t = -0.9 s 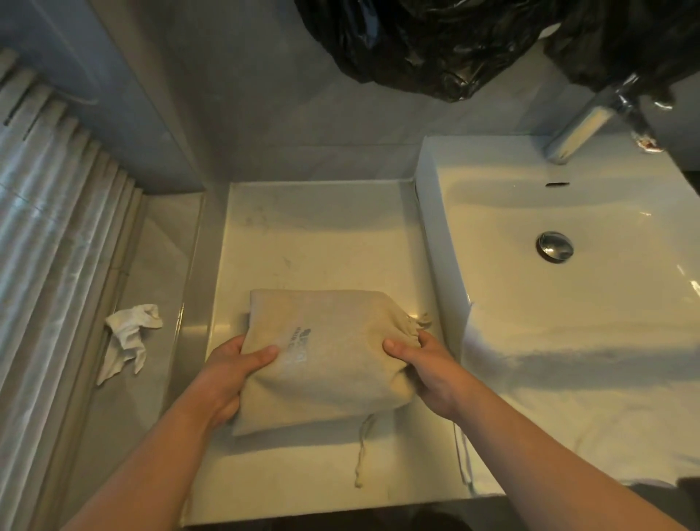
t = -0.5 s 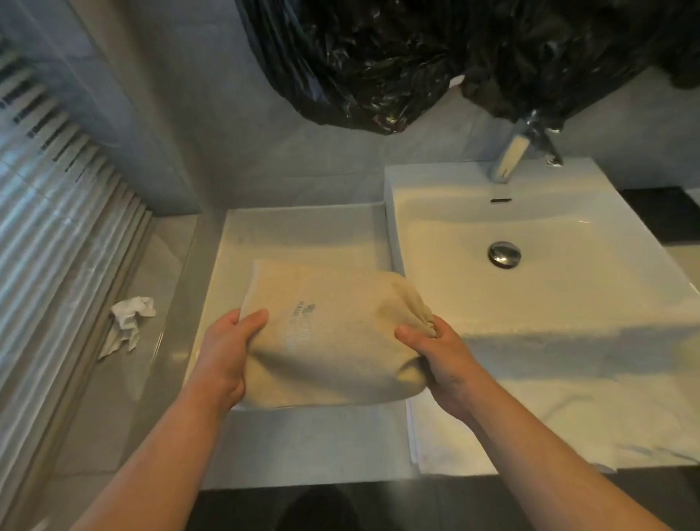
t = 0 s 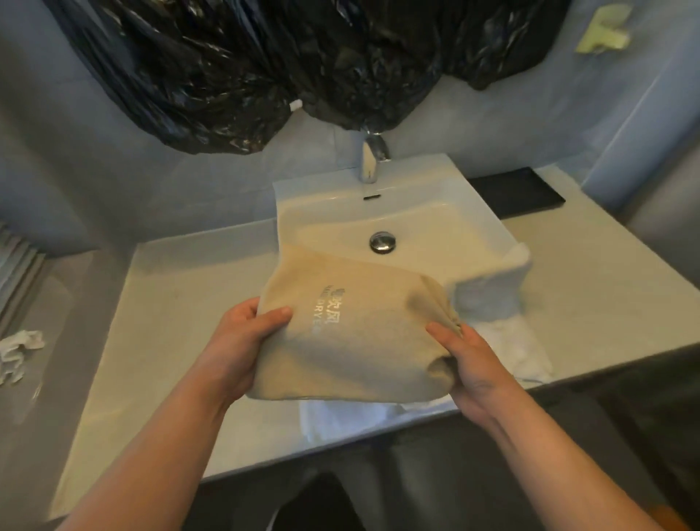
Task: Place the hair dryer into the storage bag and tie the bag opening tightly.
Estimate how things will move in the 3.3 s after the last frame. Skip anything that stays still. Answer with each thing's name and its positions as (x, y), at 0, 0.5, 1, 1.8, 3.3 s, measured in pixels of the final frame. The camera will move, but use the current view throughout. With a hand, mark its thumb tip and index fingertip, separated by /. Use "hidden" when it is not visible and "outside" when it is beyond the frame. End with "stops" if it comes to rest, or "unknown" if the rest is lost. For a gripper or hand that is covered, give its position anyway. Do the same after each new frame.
beige drawstring hair dryer bag: (353, 326) (463, 282) (506, 230) (573, 199) (522, 183)
left hand: (291, 315)/(295, 311) (401, 273)/(396, 264) (452, 219)/(448, 220) (525, 192)/(509, 200) (495, 189)/(471, 184)
right hand: (425, 329)/(415, 316) (525, 286)/(523, 277) (561, 236)/(570, 225) (623, 192)/(625, 188) (548, 167)/(552, 157)

